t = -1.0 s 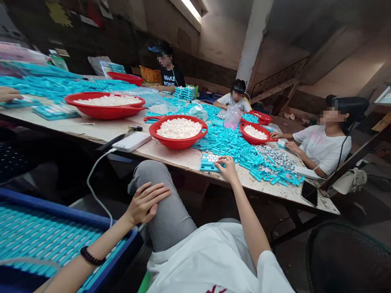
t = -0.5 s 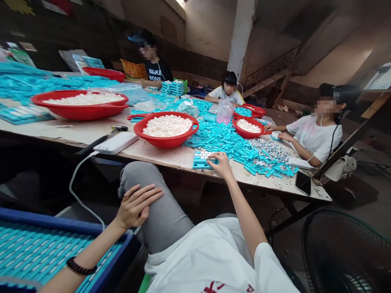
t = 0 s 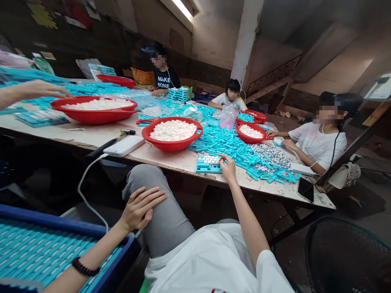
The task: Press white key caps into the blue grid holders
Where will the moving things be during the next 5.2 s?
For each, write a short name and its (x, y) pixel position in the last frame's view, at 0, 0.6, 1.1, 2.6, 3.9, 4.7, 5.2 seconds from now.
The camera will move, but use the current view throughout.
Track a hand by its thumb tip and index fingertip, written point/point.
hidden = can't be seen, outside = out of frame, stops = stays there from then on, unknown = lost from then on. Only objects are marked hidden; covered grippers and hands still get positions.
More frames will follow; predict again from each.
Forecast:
left hand: (151, 208)/(166, 196) (151, 208)/(167, 196) (149, 209)/(166, 197) (151, 209)/(167, 196) (213, 174)/(209, 162) (213, 170)/(212, 162) (214, 171)/(214, 164)
right hand: (222, 159)/(217, 155) (199, 143)/(194, 139) (176, 141)/(174, 141) (216, 161)/(214, 161) (217, 167)/(208, 164) (219, 168)/(207, 163) (219, 170)/(209, 164)

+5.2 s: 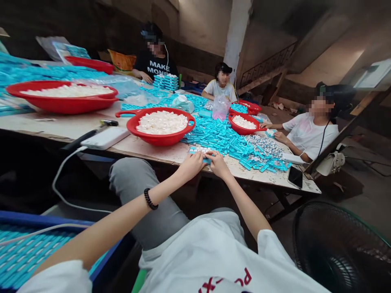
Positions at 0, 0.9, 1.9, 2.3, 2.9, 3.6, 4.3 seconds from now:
right hand: (212, 160)/(201, 155) (210, 160)/(201, 156) (210, 160)/(202, 157) (207, 162)/(201, 155) (264, 148)/(270, 145) (267, 150)/(267, 147) (258, 142)/(254, 141)

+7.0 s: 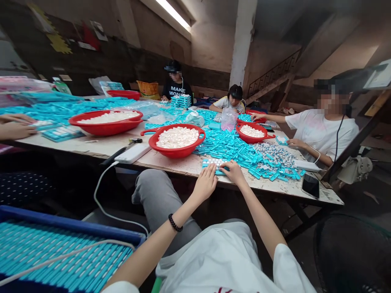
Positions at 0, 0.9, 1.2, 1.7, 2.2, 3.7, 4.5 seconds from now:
left hand: (216, 176)/(218, 165) (208, 165)/(210, 158) (172, 140)/(175, 140) (167, 143)/(168, 142) (166, 142)/(167, 142) (229, 158)/(227, 161) (225, 161)/(226, 158)
right hand: (220, 166)/(219, 168) (224, 167)/(221, 165) (226, 168)/(222, 166) (228, 165)/(222, 161) (229, 164)/(222, 165) (227, 162)/(226, 158) (226, 162)/(225, 161)

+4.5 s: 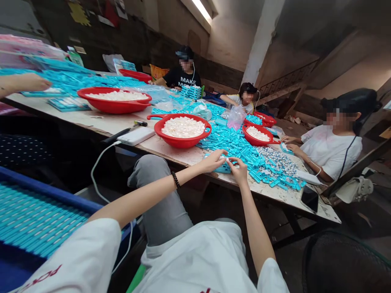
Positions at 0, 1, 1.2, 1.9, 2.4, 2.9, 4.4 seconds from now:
left hand: (227, 159)/(229, 157) (222, 171)/(225, 162) (223, 172)/(225, 161) (222, 171)/(224, 166) (221, 171)/(223, 167) (221, 171)/(224, 166) (223, 173)/(224, 163)
right hand: (229, 161)/(228, 160) (222, 165)/(219, 164) (224, 166)/(219, 164) (228, 171)/(219, 164) (227, 171)/(219, 163) (226, 172)/(219, 164) (240, 168)/(239, 165)

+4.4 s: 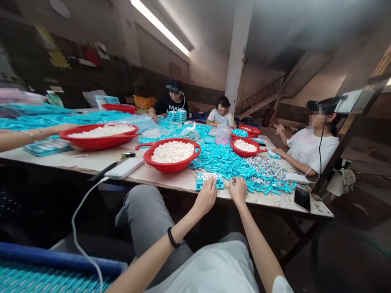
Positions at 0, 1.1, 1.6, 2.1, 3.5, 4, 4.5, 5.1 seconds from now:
right hand: (233, 181)/(232, 179) (231, 176)/(230, 176) (223, 181)/(222, 179) (218, 185)/(216, 184) stops

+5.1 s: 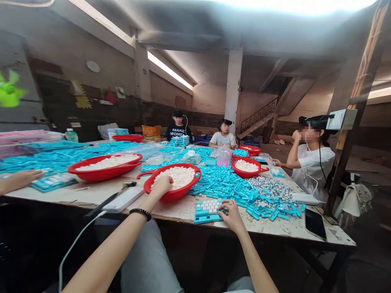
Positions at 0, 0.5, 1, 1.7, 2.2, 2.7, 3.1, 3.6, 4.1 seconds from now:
left hand: (172, 186)/(173, 185) (175, 188)/(179, 186) (179, 185)/(179, 184) (224, 195)/(223, 194) stops
right hand: (219, 212)/(217, 211) (220, 212)/(216, 211) (220, 211)/(217, 211) (221, 210)/(219, 209) (221, 209)/(219, 210) (226, 206)/(219, 207) (221, 210)/(219, 210) stops

